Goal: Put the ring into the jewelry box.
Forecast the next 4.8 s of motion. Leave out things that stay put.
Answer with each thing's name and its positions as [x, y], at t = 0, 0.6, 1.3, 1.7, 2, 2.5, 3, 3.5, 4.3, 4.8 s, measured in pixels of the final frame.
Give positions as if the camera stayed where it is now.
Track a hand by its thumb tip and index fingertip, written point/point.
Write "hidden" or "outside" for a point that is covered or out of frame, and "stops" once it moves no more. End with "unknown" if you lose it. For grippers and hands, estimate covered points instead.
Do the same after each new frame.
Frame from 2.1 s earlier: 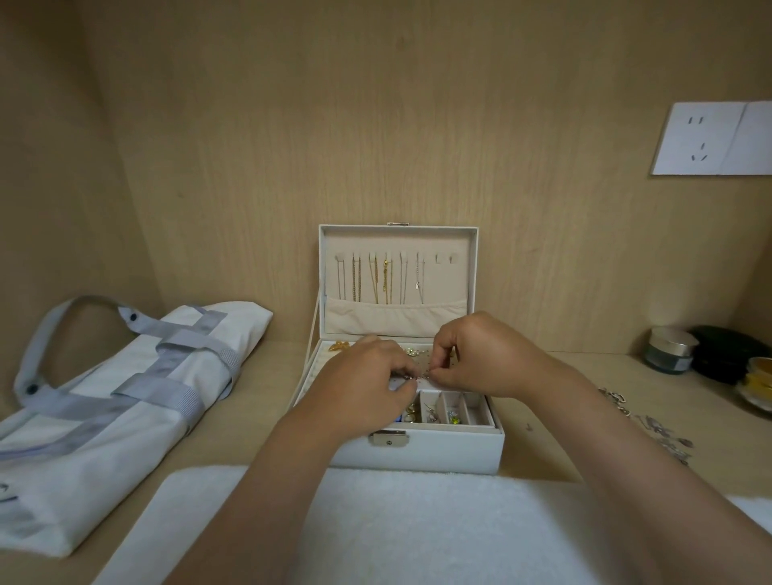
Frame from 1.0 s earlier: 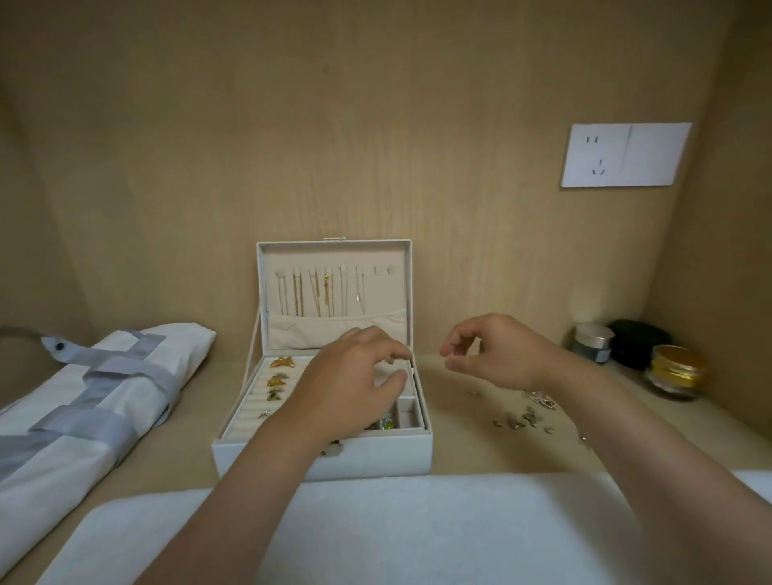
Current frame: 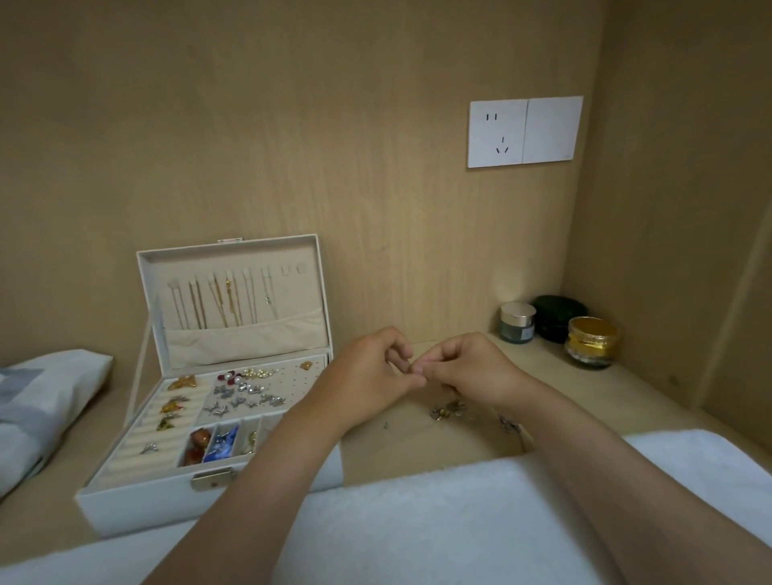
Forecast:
small red stud earring: [414, 367] [404, 387] [319, 356] [268, 337] [261, 327] [262, 328] [280, 332] [272, 344] [270, 362] [274, 368]
left hand: [427, 382]/[411, 361] [410, 376]/[413, 381] [345, 332]/[348, 335] [264, 330]/[266, 331] [253, 322]/[258, 320] [254, 316]/[261, 323] [271, 351]/[280, 350] [261, 343]/[266, 333] [260, 370]/[267, 364] [263, 370]/[270, 365]
right hand: [417, 369]/[415, 372] [440, 415]/[436, 411] [370, 373]/[370, 376] [282, 381]/[279, 379] [272, 349]/[270, 340] [262, 326]/[261, 320] [282, 332]/[277, 328] [273, 345]/[270, 339] [267, 356]/[267, 355] [280, 356]/[278, 358]

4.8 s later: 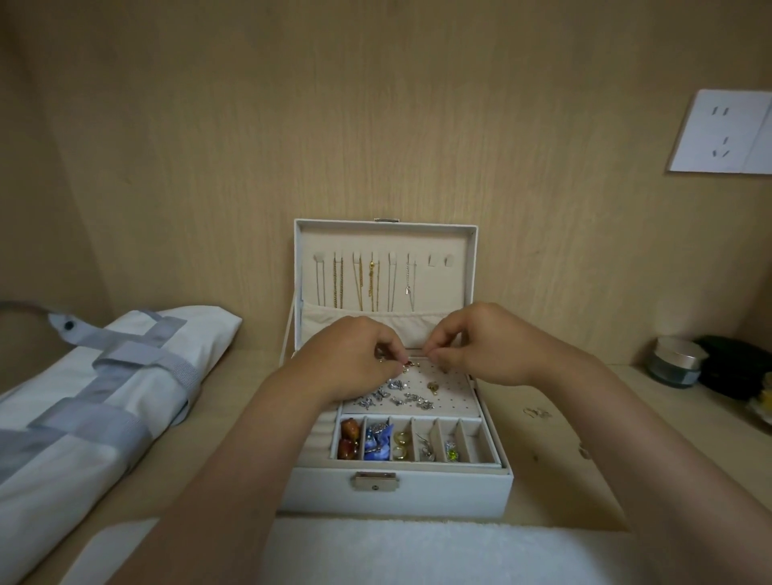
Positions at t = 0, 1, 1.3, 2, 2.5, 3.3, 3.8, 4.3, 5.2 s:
small red stud earring: hidden [417, 315] [422, 317] [420, 315] [412, 359] hidden hidden [419, 370] [419, 370]
small silver dangling earring: [573, 387] [573, 387] [573, 387] [573, 387] [573, 387] [573, 387] [573, 387] [569, 380] [572, 341]
left hand: [404, 365]/[412, 362] [419, 320]/[418, 318] [418, 308]/[425, 313] [417, 321]/[420, 322] [402, 362]/[418, 357] [422, 360]/[428, 350] [561, 360]/[561, 358] [573, 381]/[574, 372] [578, 346]/[579, 335]
right hand: [426, 354]/[423, 356] [419, 321]/[415, 316] [425, 309]/[417, 312] [417, 326]/[420, 317] [415, 362]/[418, 360] [436, 354]/[436, 350] [595, 366]/[584, 359] [570, 383]/[574, 384] [581, 343]/[572, 342]

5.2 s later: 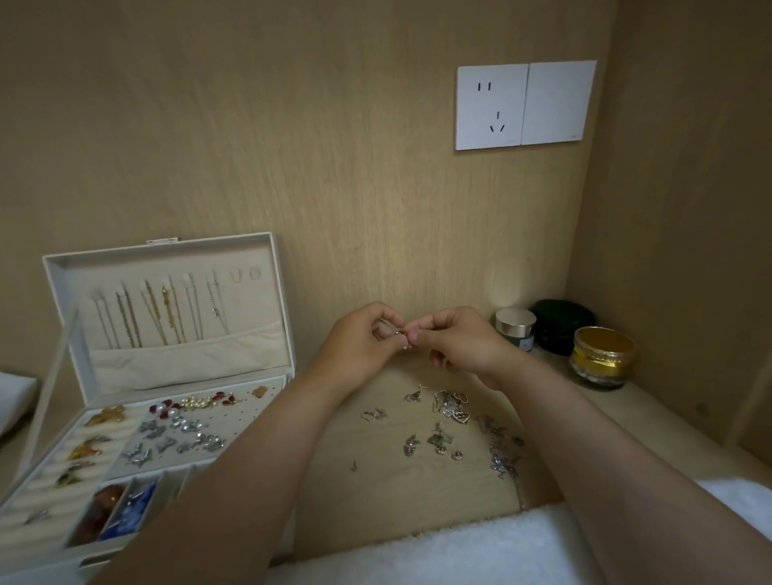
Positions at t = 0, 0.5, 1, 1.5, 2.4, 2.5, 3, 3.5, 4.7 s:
small silver dangling earring: [404, 333] [330, 325] [215, 422] [189, 462] [207, 495] [208, 494] hidden hidden hidden
tiny stud earring: [353, 466] [353, 466] [353, 466] [353, 466] [353, 466] [353, 466] [353, 466] [350, 472] [357, 413]
left hand: [408, 338]/[404, 327] [335, 332]/[331, 320] [184, 435]/[199, 440] [161, 483]/[180, 481] [162, 501]/[184, 481] [166, 505]/[183, 476] [247, 476]/[263, 421] [315, 406]/[318, 403] [309, 349]/[315, 349]
right hand: [408, 335]/[403, 335] [338, 328]/[334, 332] [230, 407]/[222, 416] [211, 447]/[207, 451] [210, 467]/[199, 477] [211, 467]/[197, 480] [347, 417]/[330, 418] [349, 477]/[341, 473] [353, 411]/[359, 405]

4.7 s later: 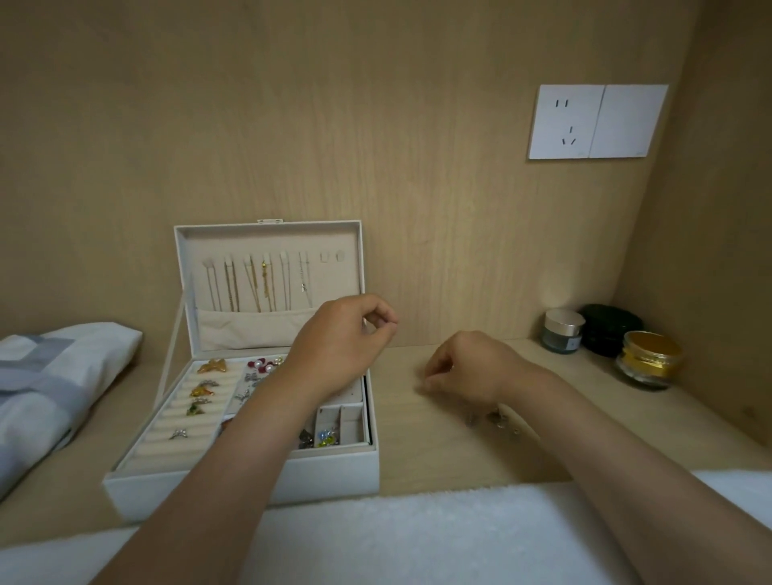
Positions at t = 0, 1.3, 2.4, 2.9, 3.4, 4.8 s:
tiny stud earring: [421, 387] [279, 368] [340, 363] hidden hidden hidden
left hand: [394, 323]/[400, 323] [288, 351]/[293, 337] [314, 381]/[334, 376] [318, 381]/[335, 377] [392, 354]/[404, 358] [479, 371]/[478, 372]
right hand: [420, 384]/[424, 380] [289, 383]/[276, 373] [347, 360]/[339, 360] [365, 366]/[347, 372] [488, 343]/[473, 344] [519, 408]/[523, 404]

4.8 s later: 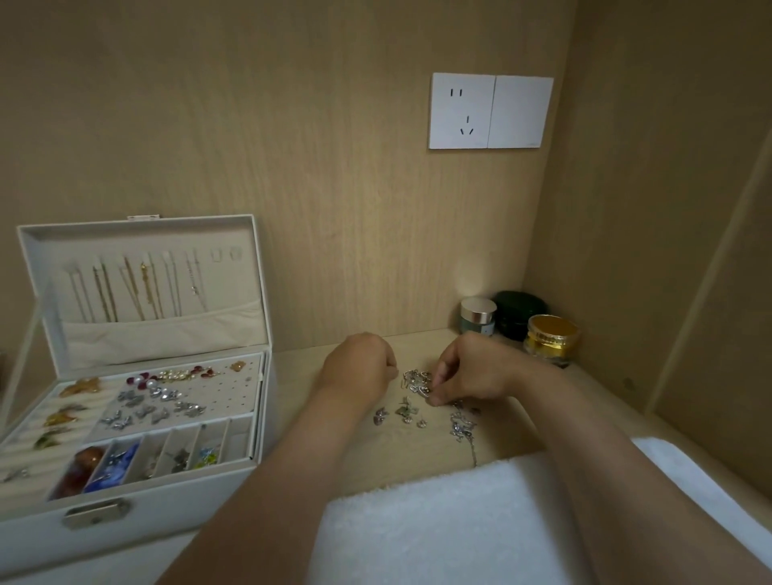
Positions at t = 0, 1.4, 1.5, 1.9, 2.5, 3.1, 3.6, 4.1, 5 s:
small silver stud earring: [429, 399] [243, 381] [240, 381] [232, 387] [234, 392] [214, 369] [218, 363] [236, 391] hidden
left hand: [393, 365]/[393, 366] [190, 349]/[201, 352] [184, 352]/[195, 352] [185, 356]/[187, 357] [194, 361]/[195, 361] [199, 355]/[203, 354] [210, 354]/[220, 362] [217, 397]/[234, 387] [233, 406]/[252, 386]
right hand: [428, 399]/[432, 395] [245, 380]/[242, 384] [243, 382]/[238, 388] [236, 386]/[235, 393] [239, 391]/[240, 400] [228, 382]/[217, 365] [223, 367]/[219, 362] [247, 395]/[241, 394] [273, 376]/[271, 379]

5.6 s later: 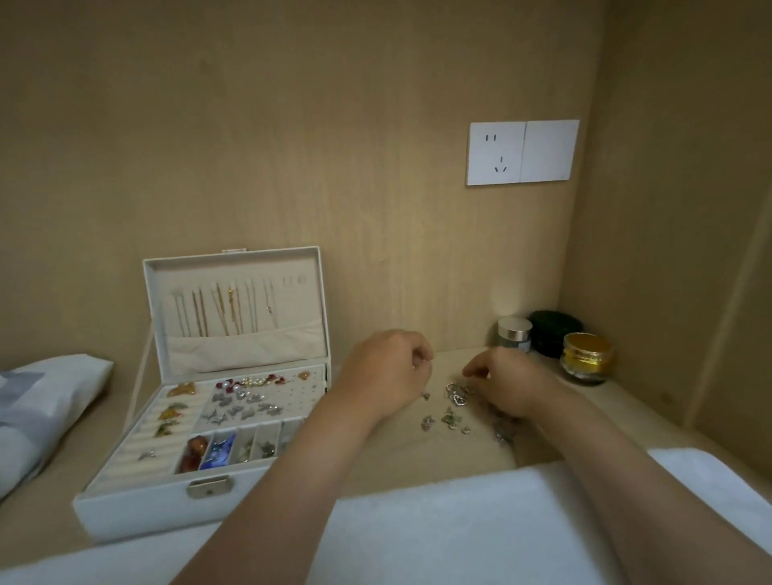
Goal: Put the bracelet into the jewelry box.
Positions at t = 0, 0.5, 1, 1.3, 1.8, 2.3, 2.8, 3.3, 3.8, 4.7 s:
heart-link dangling earring: [455, 393] [456, 395] [450, 372] [446, 368] [428, 375] [420, 369] [338, 372] [264, 394] [253, 390] [280, 405]
heart-link dangling earring: [461, 399] [460, 400] [454, 383] [455, 374] [451, 386] [447, 382] [371, 352] [300, 377] [297, 378] [301, 437]
left hand: [425, 358]/[432, 357] [452, 385]/[459, 381] [454, 361]/[457, 348] [449, 358]/[446, 358] [426, 359]/[427, 363] [423, 349]/[422, 356] [345, 347]/[346, 356] [270, 372]/[271, 374] [255, 364]/[257, 362] [279, 376]/[279, 372]
right hand: [470, 378]/[462, 369] [465, 387]/[465, 387] [456, 355]/[457, 347] [460, 374]/[442, 359] [447, 375]/[442, 380] [439, 370]/[434, 378] [380, 347]/[372, 353] [317, 364]/[296, 370] [318, 385]/[287, 377] [303, 419]/[295, 426]

